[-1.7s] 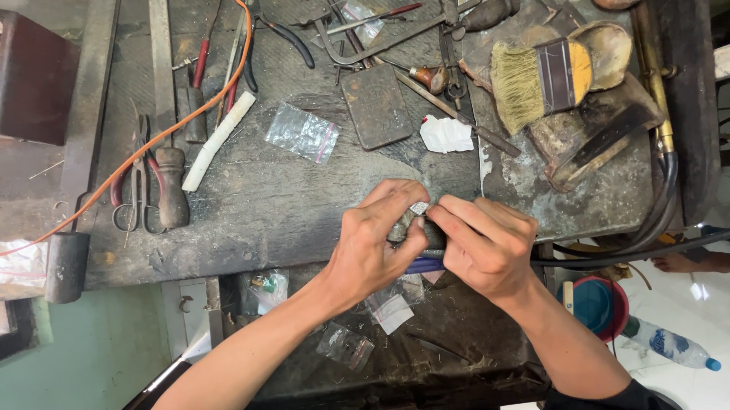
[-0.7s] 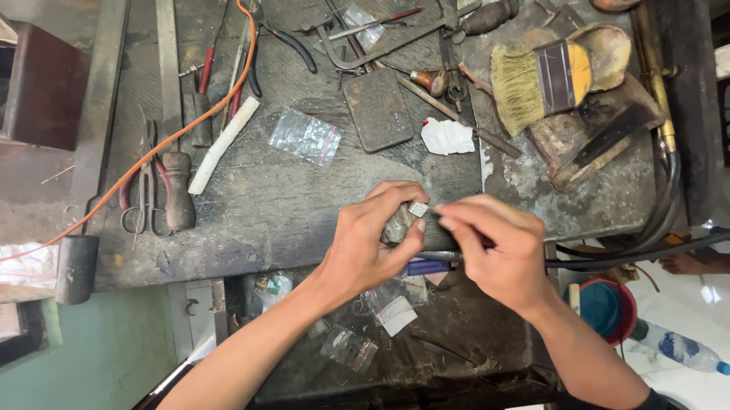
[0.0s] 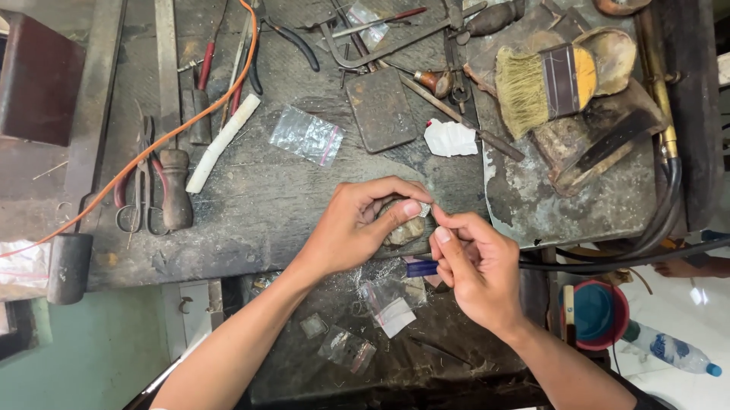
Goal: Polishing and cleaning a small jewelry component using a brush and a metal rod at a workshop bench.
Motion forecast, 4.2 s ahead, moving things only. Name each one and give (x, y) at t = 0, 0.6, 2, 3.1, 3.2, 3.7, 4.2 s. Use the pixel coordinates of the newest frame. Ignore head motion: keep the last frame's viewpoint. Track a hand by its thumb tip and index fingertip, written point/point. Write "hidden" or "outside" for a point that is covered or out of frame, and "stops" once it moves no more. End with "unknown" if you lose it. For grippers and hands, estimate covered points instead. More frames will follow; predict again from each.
left hand: (415, 205)/(428, 202) (423, 200)/(433, 203) (417, 230)/(434, 197) (417, 220)/(437, 201) (417, 220)/(438, 201) (418, 222)/(439, 204) (408, 206)/(429, 202)
right hand: (443, 233)/(429, 223) (435, 232)/(426, 231) (439, 213)/(437, 226) (438, 205)/(438, 221) (437, 202)/(437, 221) (439, 202)/(435, 223) (452, 236)/(438, 214)

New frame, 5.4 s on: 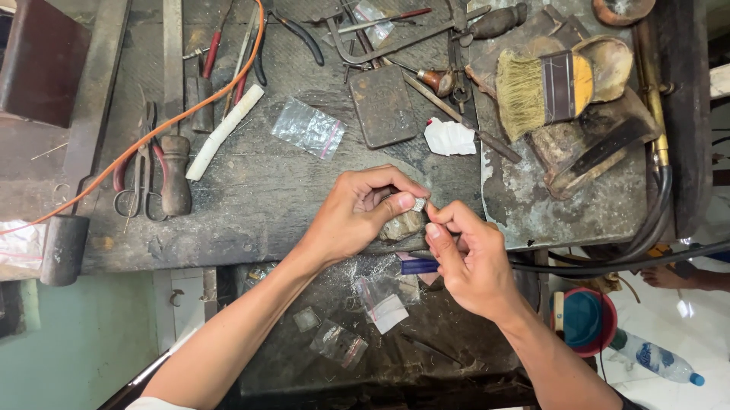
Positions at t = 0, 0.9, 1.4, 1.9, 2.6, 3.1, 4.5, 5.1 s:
small square-faced silver ring: (419, 204) (425, 207) (411, 200) (393, 188) (392, 174) (396, 187) (422, 211) (423, 211)
thin needle file with red handle: (431, 214) (489, 204) (447, 203) hidden hidden hidden (481, 204) (481, 204)
long metal file with dark handle: (460, 118) (460, 118) (460, 118) (460, 118) (460, 118) (452, 112) (451, 250) (430, 202)
left hand: (416, 199)/(426, 196) (415, 195)/(433, 193) (414, 214)/(414, 182) (405, 204)/(392, 168) (395, 193)/(392, 156) (399, 202)/(388, 144) (413, 216)/(425, 202) (421, 216)/(435, 206)
right hand: (434, 226)/(428, 235) (492, 220)/(461, 218) (466, 213)/(451, 200) (463, 213)/(449, 198) (482, 139)/(475, 119) (481, 139)/(481, 133) (466, 296)/(470, 276) (454, 249)/(456, 225)

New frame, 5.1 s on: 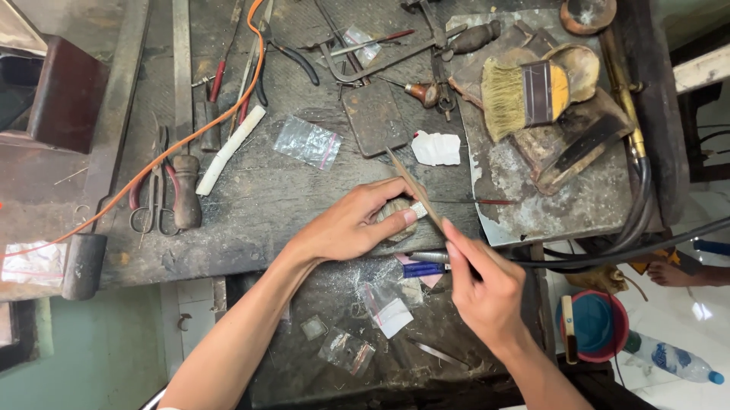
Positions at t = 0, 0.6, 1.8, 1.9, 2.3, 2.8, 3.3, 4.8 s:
small square-faced silver ring: (417, 210) (420, 210) (437, 214) (436, 214) (422, 192) (405, 198) (394, 198) (408, 239)
long metal file with dark handle: (424, 203) (428, 206) (433, 98) (432, 99) (433, 121) (447, 225) (442, 246) (438, 286)
left hand: (416, 214)/(429, 205) (419, 212)/(424, 210) (437, 226)/(421, 205) (435, 227)/(421, 206) (431, 214)/(413, 193) (410, 207)/(412, 189) (402, 212)/(404, 186) (401, 239)/(404, 232)
right hand: (451, 247)/(450, 223) (452, 253)/(451, 229) (450, 218)/(450, 188) (448, 218)/(449, 186) (448, 211)/(468, 166) (455, 281)/(457, 250) (447, 306)/(456, 272) (456, 335)/(457, 316)

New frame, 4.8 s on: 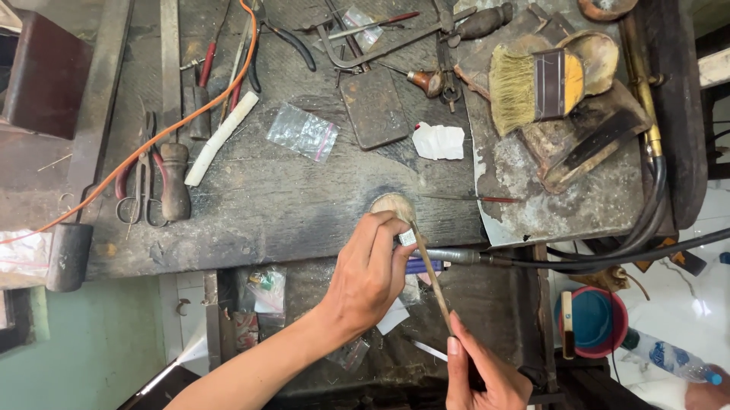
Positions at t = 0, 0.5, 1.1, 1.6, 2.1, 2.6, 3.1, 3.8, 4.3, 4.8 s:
long metal file with dark handle: (437, 287) (420, 239) (425, 255) (416, 229) (410, 215) (409, 210) (413, 223) (411, 217) stops
right hand: (454, 337)/(456, 317) (435, 292)/(439, 269) (439, 307)/(442, 288) (430, 282)/(433, 258) (422, 266)/(424, 241) (419, 261)/(420, 236) (423, 274)/(426, 247) (423, 268)/(426, 242) stops

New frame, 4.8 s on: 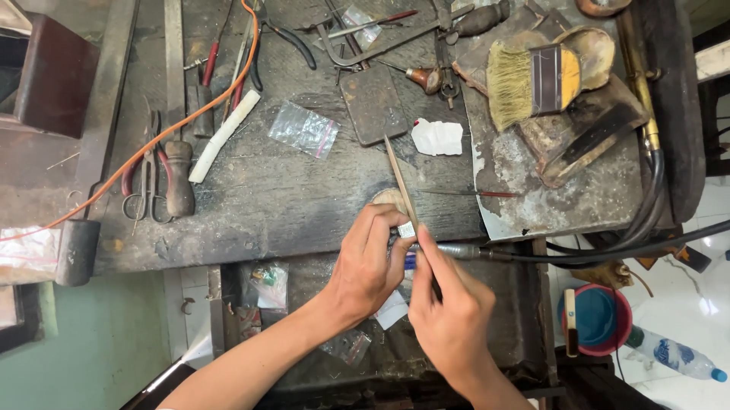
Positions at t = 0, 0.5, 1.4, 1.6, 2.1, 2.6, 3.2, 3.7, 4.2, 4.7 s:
long metal file with dark handle: (408, 205) (415, 220) (435, 281) (418, 229) (425, 251) (433, 270) (422, 241) (429, 260) (449, 235) (441, 247)
left hand: (400, 227)/(402, 221) (406, 228)/(402, 222) (410, 229)/(402, 221) (403, 229)/(402, 222) (405, 229)/(402, 221) (410, 228)/(403, 220) (406, 229)/(401, 221) (411, 227)/(402, 221) (421, 238)/(400, 225) (437, 252)/(421, 218)
right hand: (421, 256)/(423, 231) (427, 271)/(429, 245) (449, 337)/(451, 311) (427, 280)/(432, 254) (435, 304)/(438, 281) (450, 322)/(448, 304) (434, 295)/(438, 273) (440, 313)/(443, 291) (456, 290)/(467, 263) (448, 305)/(454, 283)

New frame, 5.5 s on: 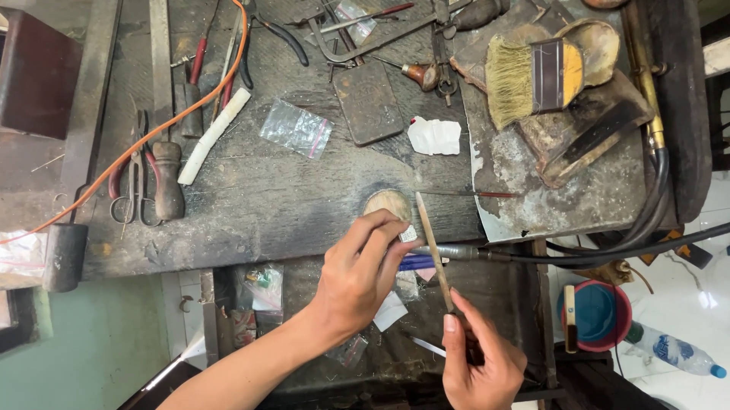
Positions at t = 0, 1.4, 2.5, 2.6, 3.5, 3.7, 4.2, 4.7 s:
long metal file with dark handle: (437, 260) (442, 292) (438, 288) (440, 293) (414, 230) (440, 299) (438, 291) (427, 266)
left hand: (411, 241)/(402, 227) (403, 233)/(399, 225) stops
right hand: (451, 317)/(455, 297) (464, 340)/(462, 323) (453, 342)/(452, 317) (455, 345)/(452, 323) (428, 284)/(433, 259) (457, 351)/(456, 326) (454, 345)/(453, 321) (440, 320)/(445, 298)

